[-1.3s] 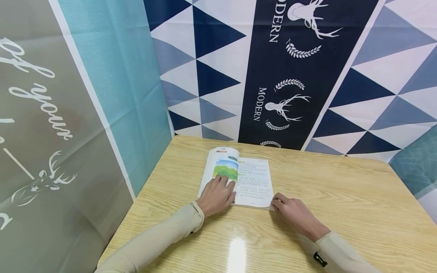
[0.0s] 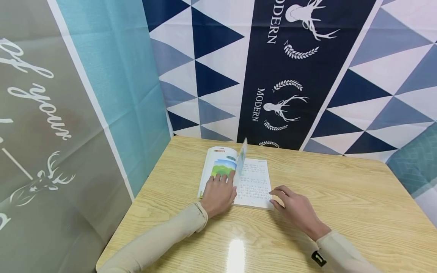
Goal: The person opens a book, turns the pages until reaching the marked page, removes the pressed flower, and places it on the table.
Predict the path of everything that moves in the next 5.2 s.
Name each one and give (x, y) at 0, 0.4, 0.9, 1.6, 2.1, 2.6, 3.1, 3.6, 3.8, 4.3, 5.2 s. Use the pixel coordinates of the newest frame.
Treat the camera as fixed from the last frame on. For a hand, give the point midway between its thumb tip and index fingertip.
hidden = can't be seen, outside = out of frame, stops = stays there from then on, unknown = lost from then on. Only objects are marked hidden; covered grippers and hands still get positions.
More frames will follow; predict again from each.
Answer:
left hand: (241, 179) (235, 178) (231, 181) (235, 183) (241, 188) (243, 187) (238, 176) (234, 180) (234, 182) (234, 185) (244, 193)
right hand: (278, 198) (278, 208) (279, 208) (281, 205) (283, 201) (275, 192) (274, 203) (274, 208) (273, 208) (276, 205) (277, 200)

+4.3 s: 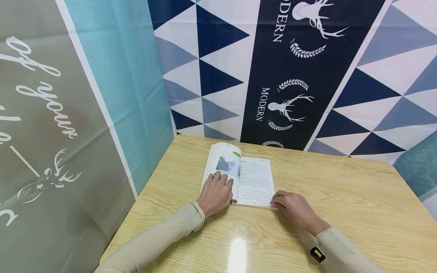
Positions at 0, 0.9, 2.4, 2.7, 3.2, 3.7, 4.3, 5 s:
left hand: (237, 185) (248, 193) (236, 182) (235, 184) (243, 189) (250, 194) (240, 175) (238, 186)
right hand: (280, 206) (281, 201) (280, 207) (280, 205) (281, 202) (274, 194) (279, 200) (280, 206)

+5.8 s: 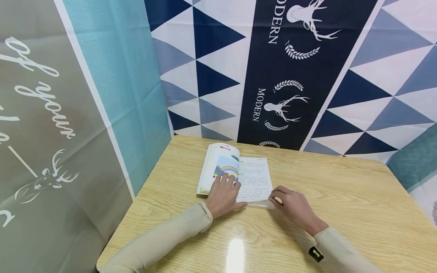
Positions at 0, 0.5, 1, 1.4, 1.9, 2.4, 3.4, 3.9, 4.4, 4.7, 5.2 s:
small pressed flower: hidden hidden hidden hidden (243, 175) (243, 175) (243, 175) (241, 177) (244, 174) (245, 173) (253, 173)
left hand: (248, 194) (247, 193) (246, 187) (243, 176) (238, 185) stops
right hand: (277, 200) (274, 194) (271, 187) (275, 190) (270, 193) (262, 187) (261, 184) (258, 183) (261, 183) (262, 183) (270, 182)

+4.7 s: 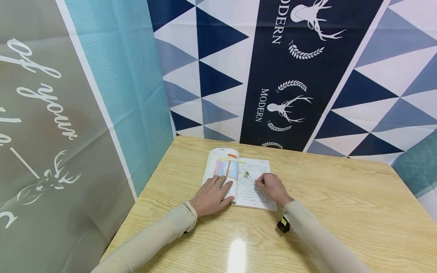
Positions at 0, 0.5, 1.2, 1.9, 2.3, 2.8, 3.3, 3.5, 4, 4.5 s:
small pressed flower: (247, 174) (255, 174) (266, 174) (283, 178) (291, 182) (298, 187) stops
right hand: (265, 184) (273, 184) (283, 184) (299, 190) (308, 196) (317, 202) (318, 204) (318, 203) (309, 198) (281, 207)

